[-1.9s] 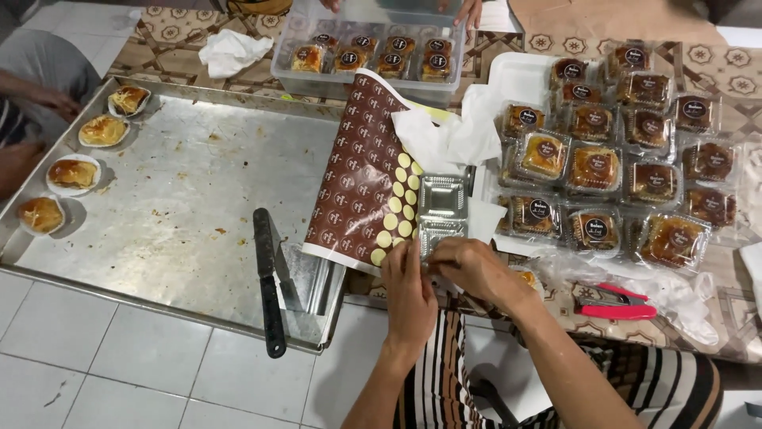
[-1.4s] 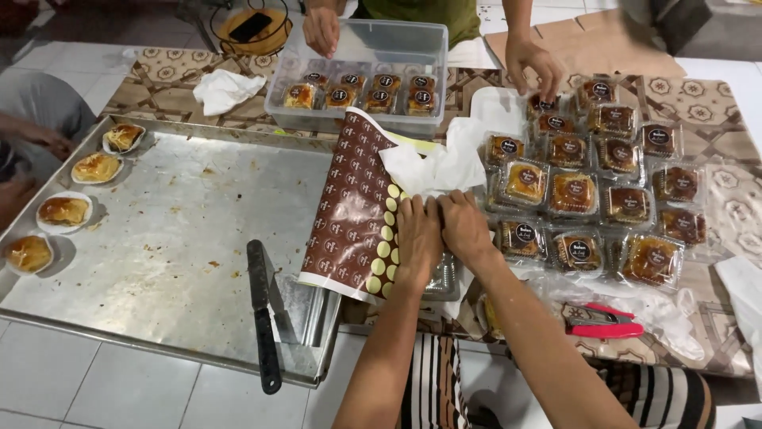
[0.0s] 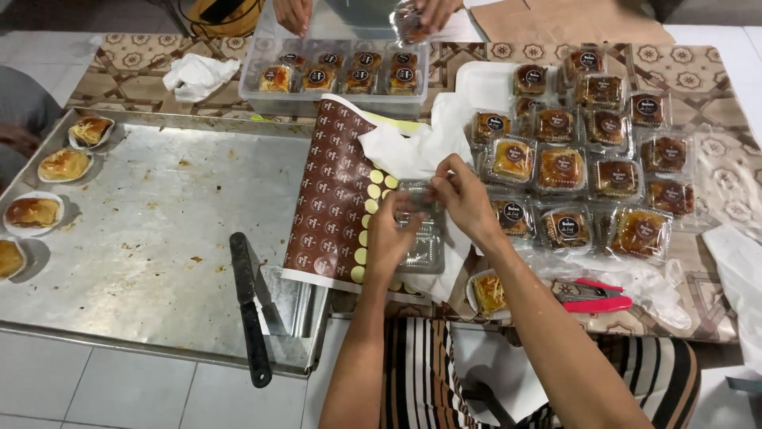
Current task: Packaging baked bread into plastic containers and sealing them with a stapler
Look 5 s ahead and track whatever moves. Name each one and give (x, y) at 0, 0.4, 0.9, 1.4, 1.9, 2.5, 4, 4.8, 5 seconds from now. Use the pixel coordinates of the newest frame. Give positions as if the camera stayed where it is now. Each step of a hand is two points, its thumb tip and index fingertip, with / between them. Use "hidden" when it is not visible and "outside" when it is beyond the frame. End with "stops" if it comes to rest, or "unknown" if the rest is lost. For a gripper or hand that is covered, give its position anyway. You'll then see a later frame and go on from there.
clear plastic clamshell container: (419, 225) (427, 222) (409, 295) (397, 332) (413, 316) (440, 295) (484, 299) (473, 298) (473, 298)
left hand: (427, 214)/(409, 195) (435, 224)/(417, 198) (406, 292)/(412, 274) (403, 330)/(417, 309) (391, 315)/(404, 292) (415, 295)/(404, 265) (488, 329)/(450, 279) (478, 317)/(449, 275) (476, 314)/(450, 275)
right hand: (435, 180)/(436, 180) (438, 186)/(436, 183) (507, 300)/(551, 251) (507, 331)/(488, 267) (508, 313)/(484, 267) (480, 330)/(495, 272) (501, 322)/(507, 284) (567, 315)/(580, 276) (575, 313)/(578, 280)

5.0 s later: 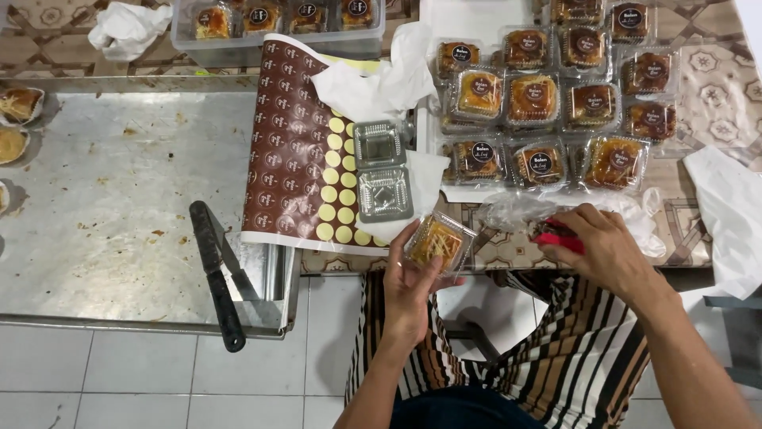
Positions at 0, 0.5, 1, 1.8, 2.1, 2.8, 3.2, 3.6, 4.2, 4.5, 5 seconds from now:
clear plastic clamshell container: (438, 244) (454, 246) (460, 251) (459, 253) (461, 255) (458, 255) (458, 257) (459, 256) (459, 258) (469, 262) (467, 267)
cheese-topped bread in paper cup: (437, 245) (453, 248) (460, 252) (459, 253) (461, 255) (458, 257) (458, 258) (459, 257) (459, 259) (469, 263) (467, 267)
red stapler: (560, 238) (555, 260) (516, 262) (519, 315) (490, 314) (487, 310) (486, 310) (486, 310) (497, 317) (511, 301) (504, 240)
left hand: (442, 260)/(417, 222) (446, 257)/(433, 226) (450, 270)/(432, 248) (448, 282)/(445, 285) (452, 284)/(445, 289) (449, 281)/(441, 287) (450, 283)/(440, 288) (452, 285)/(441, 288) (455, 291)/(447, 293) (459, 304)/(440, 285) (445, 279)/(443, 286)
right hand: (548, 249)/(552, 216) (521, 272)/(525, 237) (473, 261)/(496, 237) (516, 288)/(495, 280) (491, 299)/(476, 283) (483, 282)/(466, 284) (485, 286)/(468, 283) (481, 286)/(470, 286) (482, 293)/(480, 280) (484, 284)/(494, 253) (479, 268)/(466, 239)

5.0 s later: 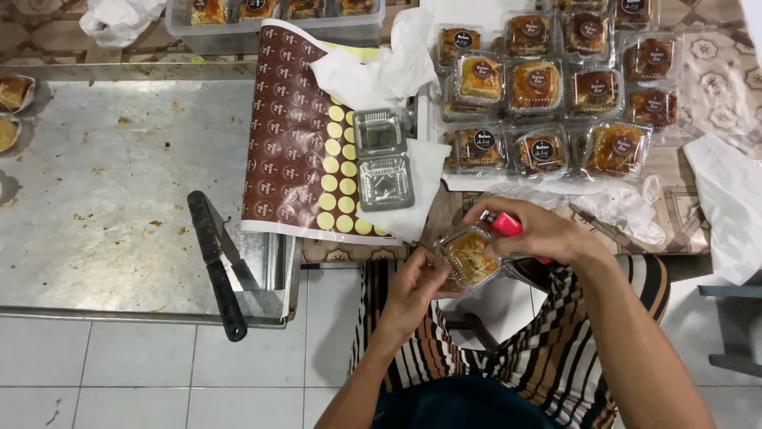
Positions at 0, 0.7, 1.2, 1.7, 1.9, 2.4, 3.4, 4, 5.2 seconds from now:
clear plastic clamshell container: (469, 255) (458, 241) (465, 234) (465, 234) (465, 234) (459, 226) (459, 226) (466, 228) (479, 239)
cheese-topped bread in paper cup: (469, 255) (458, 240) (465, 234) (465, 234) (465, 234) (457, 227) (457, 226) (466, 228) (479, 239)
red stapler: (507, 226) (491, 227) (499, 310) (505, 295) (494, 270) (471, 219) (473, 227) (514, 313) (489, 298)
left hand: (447, 267)/(445, 274) (455, 267)/(457, 268) (453, 267)/(455, 263) (458, 258)/(458, 263) (459, 255)/(464, 262) (459, 250)/(465, 260) (458, 249)/(464, 261) (459, 255)/(460, 263) (471, 268)/(476, 273)
right hand: (482, 256)/(467, 227) (472, 237)/(465, 195) (472, 308)/(471, 276) (489, 286)/(490, 245) (486, 270)/(477, 225) (465, 229)/(457, 204) (461, 245)/(450, 202) (500, 286)/(486, 272) (493, 273)/(479, 273)

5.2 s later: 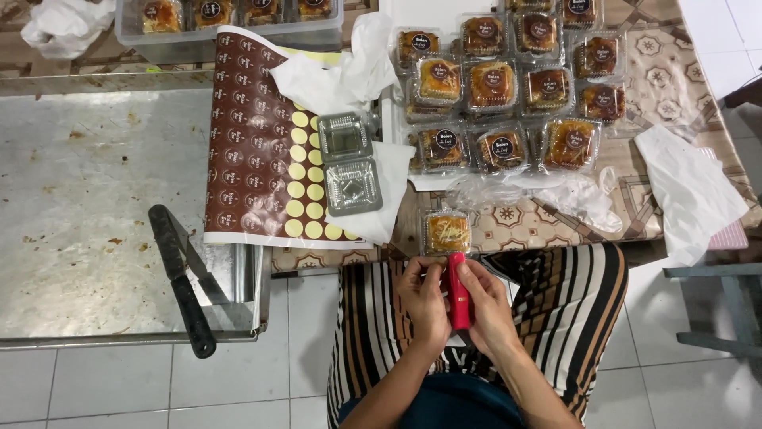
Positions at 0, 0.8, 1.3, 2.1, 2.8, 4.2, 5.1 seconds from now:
clear plastic clamshell container: (446, 234) (433, 233) (419, 236) (430, 218) stops
cheese-topped bread in paper cup: (446, 234) (433, 233) (419, 236) (430, 218) stops
red stapler: (458, 291) (492, 285) (494, 230) (518, 225) stops
round brown label sticker: hidden hidden hidden hidden (285, 229) (394, 267) (440, 205)
left hand: (440, 263)/(445, 267) (427, 260)/(429, 269) (403, 254)/(404, 262) (294, 254)/(263, 248) (283, 233)/(295, 238) (388, 263)/(390, 269) (410, 243)/(398, 219)
right hand: (461, 266)/(448, 267) (483, 272)/(473, 256) (484, 236)/(499, 198) (367, 234)/(352, 220) (295, 232)/(279, 218) (410, 282)/(406, 270) (447, 207)/(445, 211)

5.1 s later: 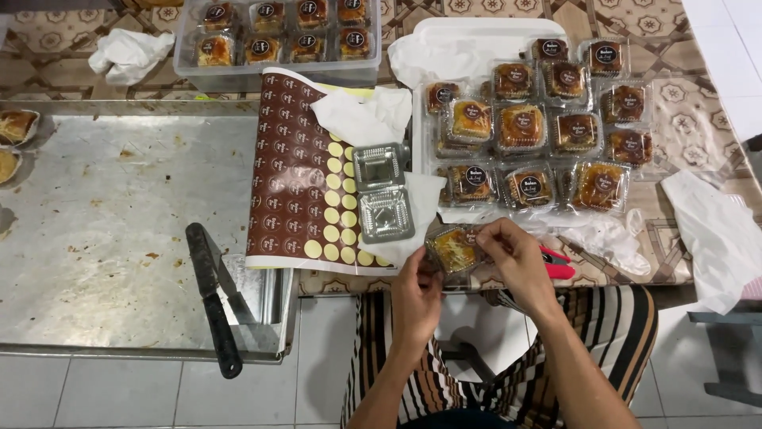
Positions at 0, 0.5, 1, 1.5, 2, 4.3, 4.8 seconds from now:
clear plastic clamshell container: (455, 251) (453, 258) (453, 259) (452, 259) (454, 257) (455, 83) (455, 83)
cheese-topped bread in paper cup: (455, 251) (453, 258) (453, 259) (452, 259) (454, 257) (455, 83) (455, 83)
round brown label sticker: (470, 240) (461, 257) (459, 260) (457, 259) (455, 261) (459, 77) (459, 77)
white tissue: (362, 117) (362, 117) (362, 117) (362, 117) (362, 117) (362, 117) (376, 130)
crumpled white tissue: (433, 57) (433, 57) (433, 57) (433, 57) (433, 57) (461, 23) (411, 85)
left hand: (436, 275)/(425, 250) (435, 280)/(426, 250) (434, 281)/(430, 239) (436, 282)/(436, 237) (439, 281)/(427, 236) (413, 48)/(419, 43) (372, 103)/(364, 90)
right hand: (477, 242)/(475, 246) (468, 263)/(466, 264) (466, 263)/(466, 264) (466, 259)/(469, 261) (457, 248)/(476, 241) unknown

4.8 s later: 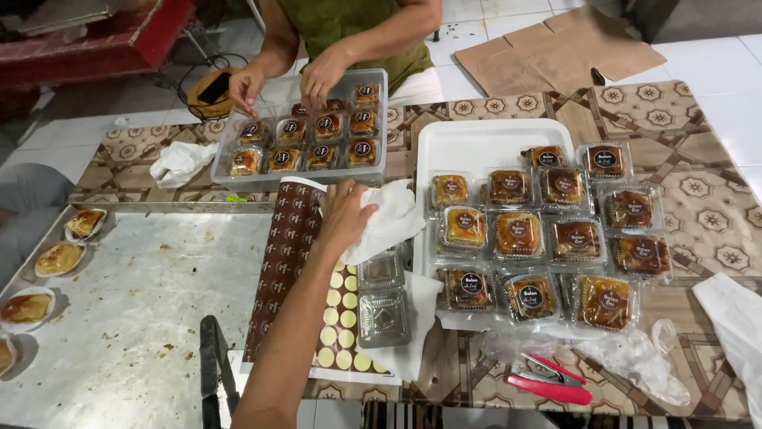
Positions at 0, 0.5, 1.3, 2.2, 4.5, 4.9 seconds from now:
brown sticker sheet: (304, 280) (304, 280) (315, 279) (326, 263) (321, 271) (321, 271)
white tissue: (376, 234) (375, 230) (191, 426) hidden hidden hidden
crumpled white tissue: (398, 205) (390, 192) (160, 386) hidden hidden hidden
glazed bread in paper cup: (5, 355) (5, 355) (5, 355) (5, 355) (48, 364) (446, 392)
left hand: (374, 207)/(368, 195) (377, 204)/(377, 196) outside/(176, 417) (349, 362)/(307, 339) (130, 380)/(33, 339) (451, 416)/(434, 355)

